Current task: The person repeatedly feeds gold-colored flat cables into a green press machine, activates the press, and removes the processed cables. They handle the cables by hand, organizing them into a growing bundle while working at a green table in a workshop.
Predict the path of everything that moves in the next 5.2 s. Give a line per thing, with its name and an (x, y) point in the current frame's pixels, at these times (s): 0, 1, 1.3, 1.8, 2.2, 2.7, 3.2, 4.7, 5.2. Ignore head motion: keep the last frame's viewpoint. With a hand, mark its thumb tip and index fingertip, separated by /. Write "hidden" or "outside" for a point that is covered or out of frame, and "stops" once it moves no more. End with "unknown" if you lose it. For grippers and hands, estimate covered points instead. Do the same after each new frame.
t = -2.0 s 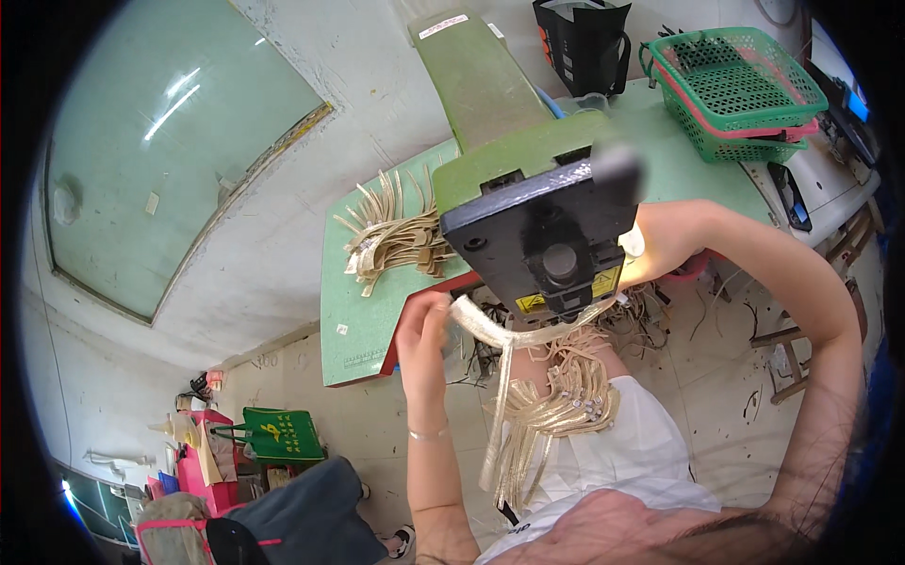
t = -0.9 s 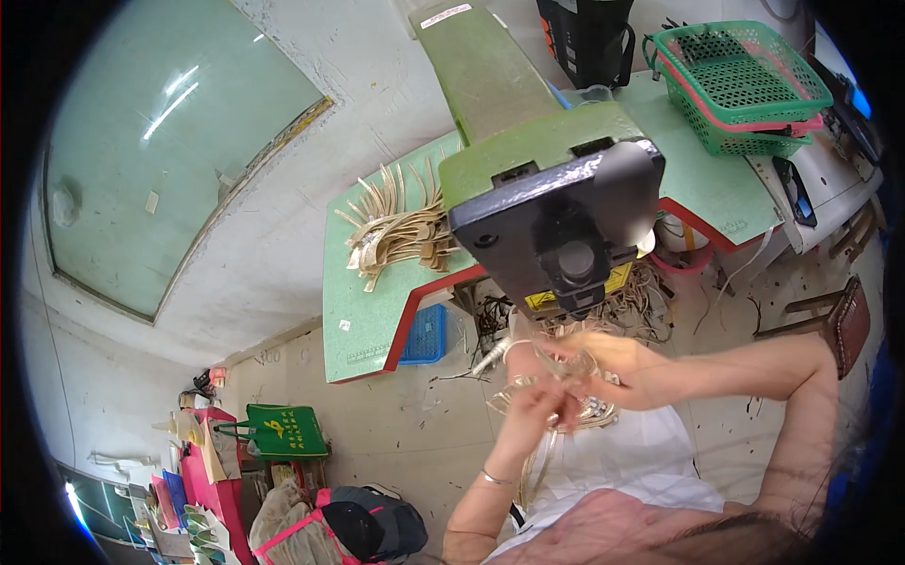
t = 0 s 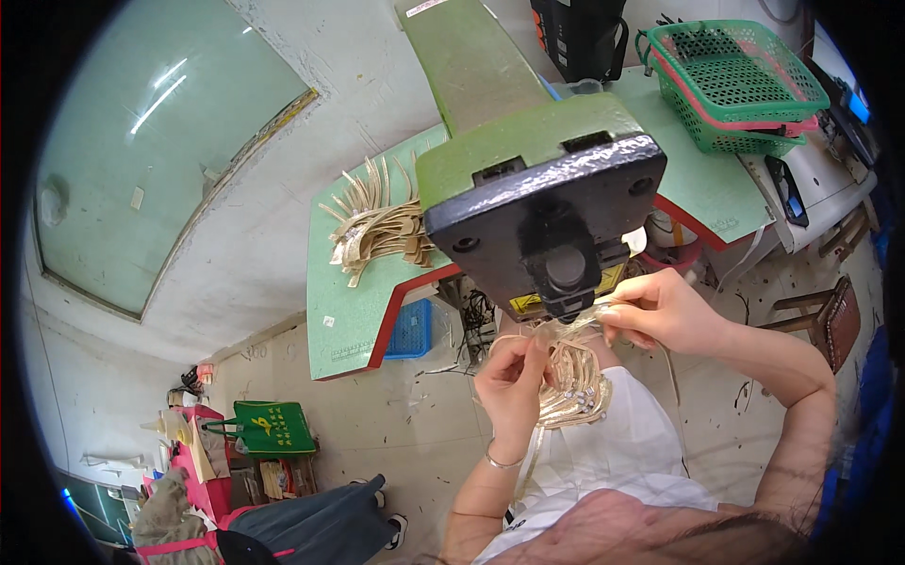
gold flat strap: (583, 323) (612, 308) (628, 286) (572, 317) (530, 338) (563, 327) (496, 334) hidden hidden
gold flat strap: hidden hidden hidden hidden hidden hidden hidden (592, 312) (508, 330)
left hand: (537, 340)/(545, 345) (550, 339)/(555, 350) (561, 329)/(568, 342) (525, 353)/(533, 363) (471, 380)/(485, 389) (545, 332)/(542, 336) (443, 350)/(457, 348) (556, 330)/(580, 346) (442, 309)/(458, 316)
right hand: (607, 317)/(609, 331) (647, 256)/(614, 299) (734, 231)/(632, 241) (618, 294)/(610, 292) (582, 327)/(581, 323) (577, 318)/(584, 315) (560, 341)/(558, 359) (607, 286)/(598, 272) (601, 295)/(595, 274)

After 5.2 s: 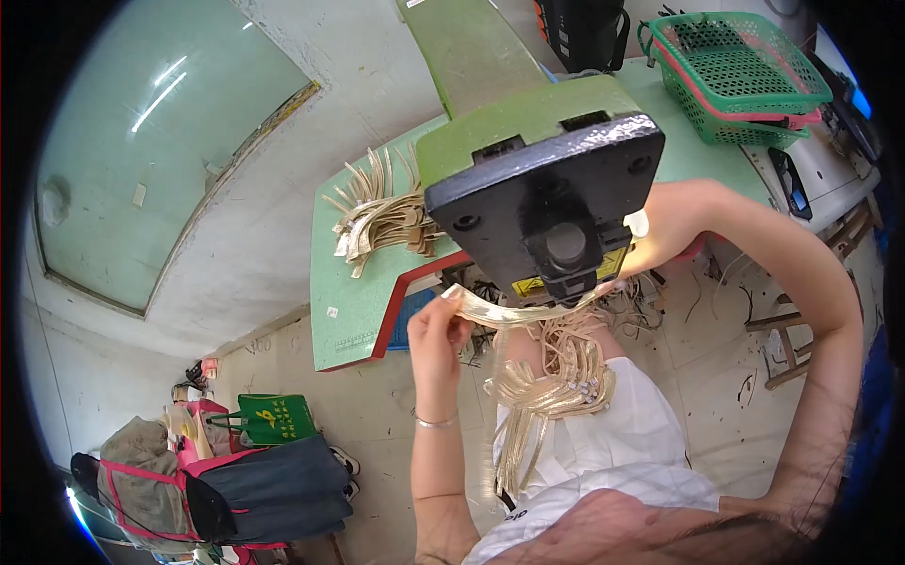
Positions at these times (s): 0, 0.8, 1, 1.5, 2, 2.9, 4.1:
gold flat strap: (515, 316) (521, 312) (518, 324) (594, 325) (598, 299) (611, 292) (610, 287)
left hand: (449, 296)/(464, 303) (547, 323)/(563, 331) (504, 335)/(524, 343) (583, 342)/(587, 342) (558, 325)/(570, 331) (565, 322)/(568, 329) (541, 329)/(547, 336)
right hand: (607, 282)/(601, 261) (587, 303)/(569, 267) (584, 327)/(584, 309) (612, 329)/(620, 353) (618, 303)/(609, 311) (641, 244)/(637, 279) (650, 278)/(651, 297)

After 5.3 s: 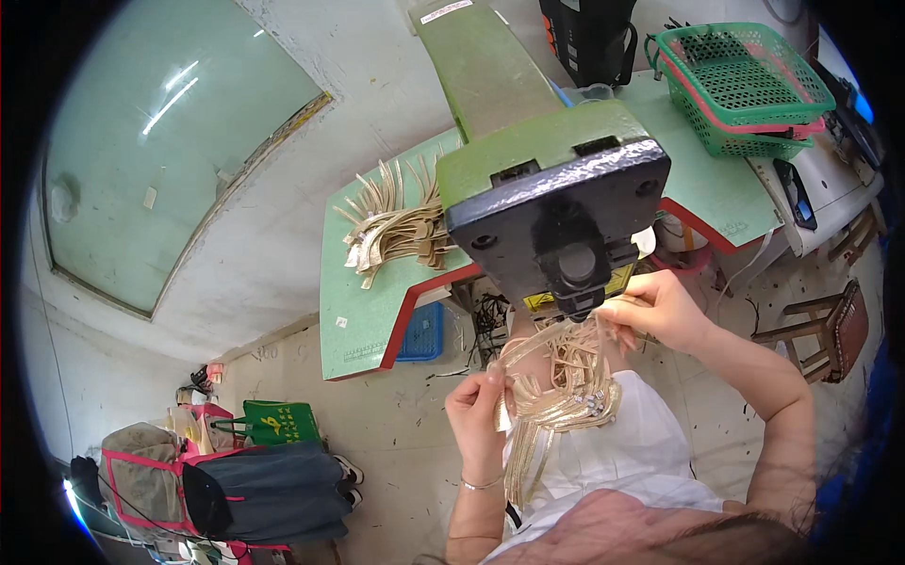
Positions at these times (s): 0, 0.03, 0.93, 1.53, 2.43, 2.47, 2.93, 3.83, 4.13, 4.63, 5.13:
gold flat strap: (543, 339) (539, 340) (558, 336) (517, 404) hidden hidden hidden hidden hidden hidden hidden
gold flat strap: hidden hidden hidden hidden (603, 313) (606, 310) (553, 331) (511, 324) (520, 340) (597, 349) (608, 309)
left hand: (490, 369)/(506, 380) (485, 371)/(502, 383) (531, 357)/(541, 363) (393, 202)/(390, 203) (578, 338)/(587, 354) (579, 334)/(589, 351) (510, 331)/(523, 343) (571, 335)/(583, 337) (517, 352)/(531, 362) (587, 363)/(588, 359) (574, 324)/(584, 348)
right hand: (609, 309)/(607, 318) (604, 313)/(600, 320) (583, 330)/(596, 346) (539, 420)/(536, 409) (622, 298)/(624, 282) (623, 293)/(626, 277) (603, 288)/(608, 270) (592, 315)/(573, 283) (586, 340)/(584, 323) (608, 356)/(616, 376) (633, 304)/(626, 323)

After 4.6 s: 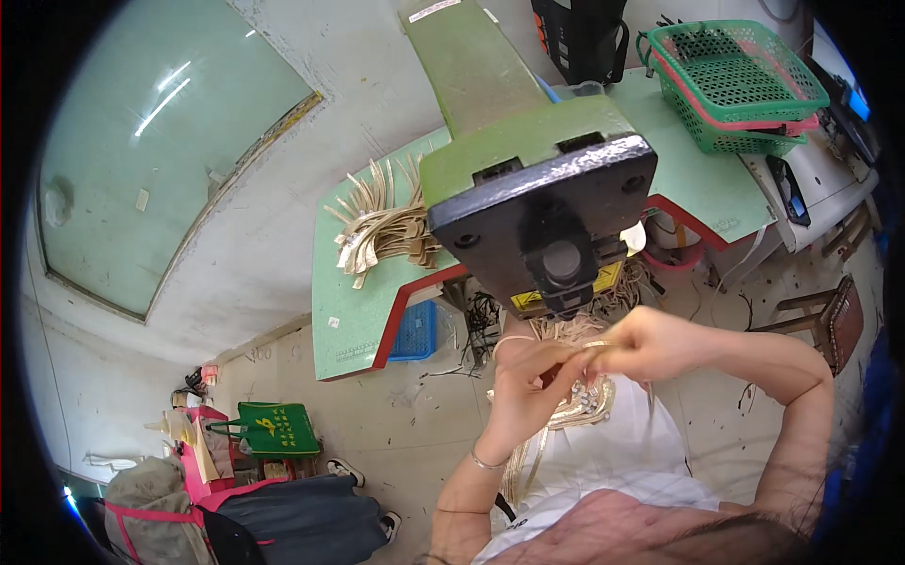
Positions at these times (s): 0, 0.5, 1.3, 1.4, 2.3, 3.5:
gold flat strap: (591, 346) (602, 307) (566, 321) (564, 319) (555, 326) (551, 343)
left hand: (581, 360)/(582, 356) (567, 321)/(578, 345) (562, 332)/(550, 335) (561, 331)/(554, 344) (516, 355)/(522, 357) (503, 362)/(511, 362)
right hand: (602, 353)/(610, 373) (627, 301)/(620, 320) (581, 315)/(573, 277) (593, 297)/(585, 258) (607, 303)/(598, 303) (579, 328)/(575, 343)

